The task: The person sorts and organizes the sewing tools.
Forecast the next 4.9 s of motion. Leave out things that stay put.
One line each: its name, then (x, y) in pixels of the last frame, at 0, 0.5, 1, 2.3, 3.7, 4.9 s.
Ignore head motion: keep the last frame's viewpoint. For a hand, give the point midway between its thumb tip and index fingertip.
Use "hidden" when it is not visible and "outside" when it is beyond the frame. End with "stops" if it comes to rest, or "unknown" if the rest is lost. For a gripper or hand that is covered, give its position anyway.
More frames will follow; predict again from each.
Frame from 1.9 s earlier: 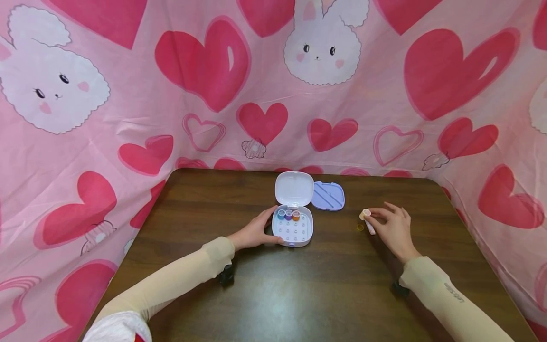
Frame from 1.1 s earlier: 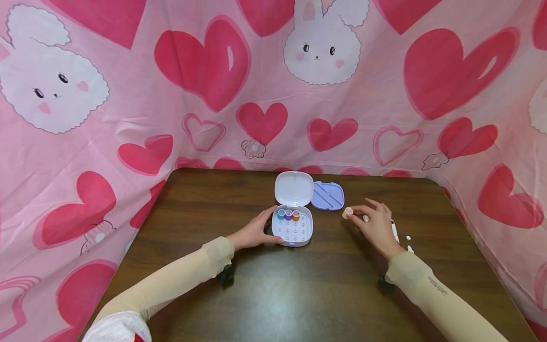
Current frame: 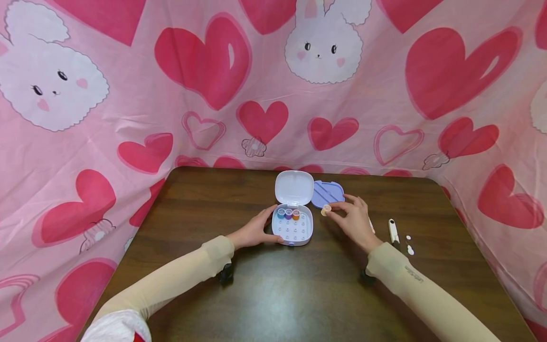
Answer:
cream thread spool: (326, 210) (318, 209) (313, 209) (304, 214) stops
right hand: (329, 212) (321, 211) (315, 212) (306, 214) stops

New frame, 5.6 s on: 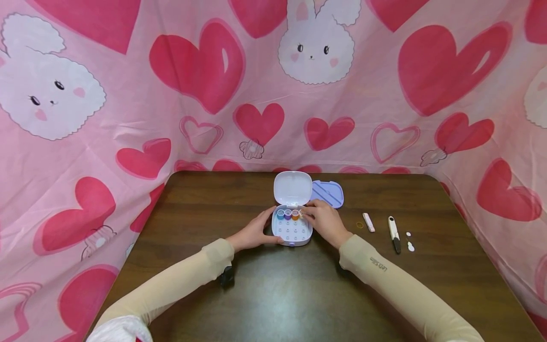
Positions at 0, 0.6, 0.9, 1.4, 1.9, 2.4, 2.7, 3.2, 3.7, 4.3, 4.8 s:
right hand: (301, 215) (301, 215) (301, 214) (307, 214) (324, 210) (336, 199) (335, 198) (332, 201) (332, 201) (335, 203) (338, 206)

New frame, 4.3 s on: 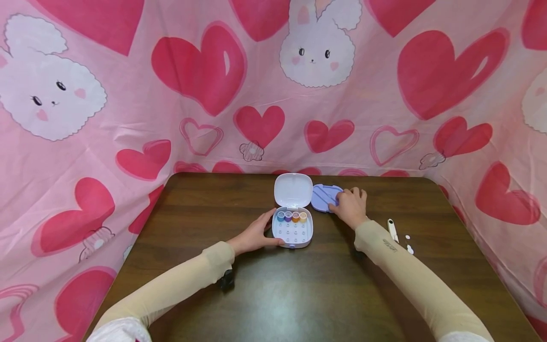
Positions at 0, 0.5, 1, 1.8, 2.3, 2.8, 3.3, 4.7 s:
purple plastic divider tray: (327, 199) (331, 202) (334, 206) (330, 217) (315, 221) (299, 224) (293, 224) (292, 225)
right hand: (335, 205) (338, 208) (344, 212) (340, 225) (323, 228) (308, 230) (301, 231) (299, 233)

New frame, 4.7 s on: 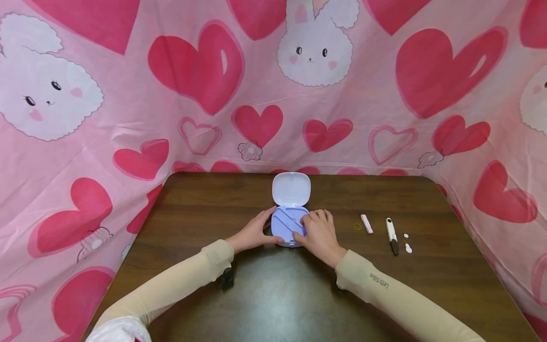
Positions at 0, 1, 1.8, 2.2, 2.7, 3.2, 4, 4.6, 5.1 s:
right hand: (298, 232) (300, 230) (330, 225) (349, 226) (370, 228) (384, 228) (408, 230) (413, 236) (411, 236)

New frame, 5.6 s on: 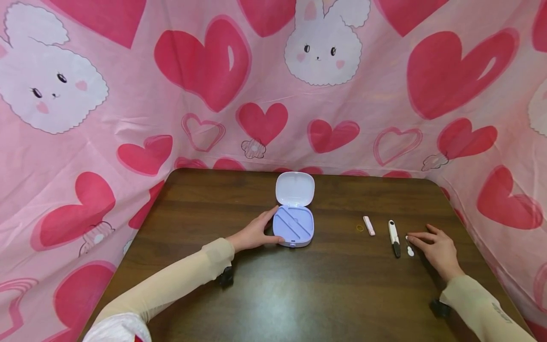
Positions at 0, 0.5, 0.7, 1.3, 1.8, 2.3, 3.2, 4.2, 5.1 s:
small white button: (408, 237) (408, 238) (409, 237) (408, 235) (408, 228) (399, 223) (374, 219) (349, 217) (327, 214)
right hand: (414, 239) (415, 240) (418, 239) (418, 236) (417, 229) (406, 223) (381, 218) (354, 216) (331, 214)

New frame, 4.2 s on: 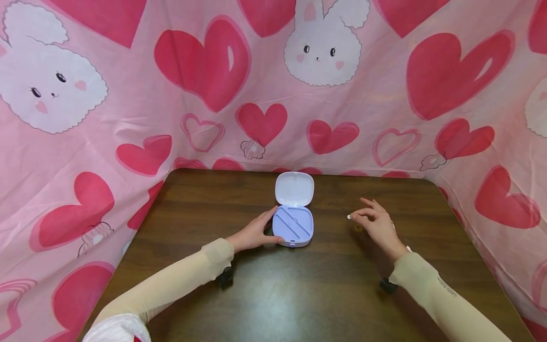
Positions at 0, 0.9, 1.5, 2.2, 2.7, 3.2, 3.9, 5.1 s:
small white button: (349, 217) (326, 213) (313, 216) (306, 217) (303, 216) stops
right hand: (354, 216) (330, 214) (317, 216) (307, 219) (304, 219) (302, 219) (312, 214) (343, 216)

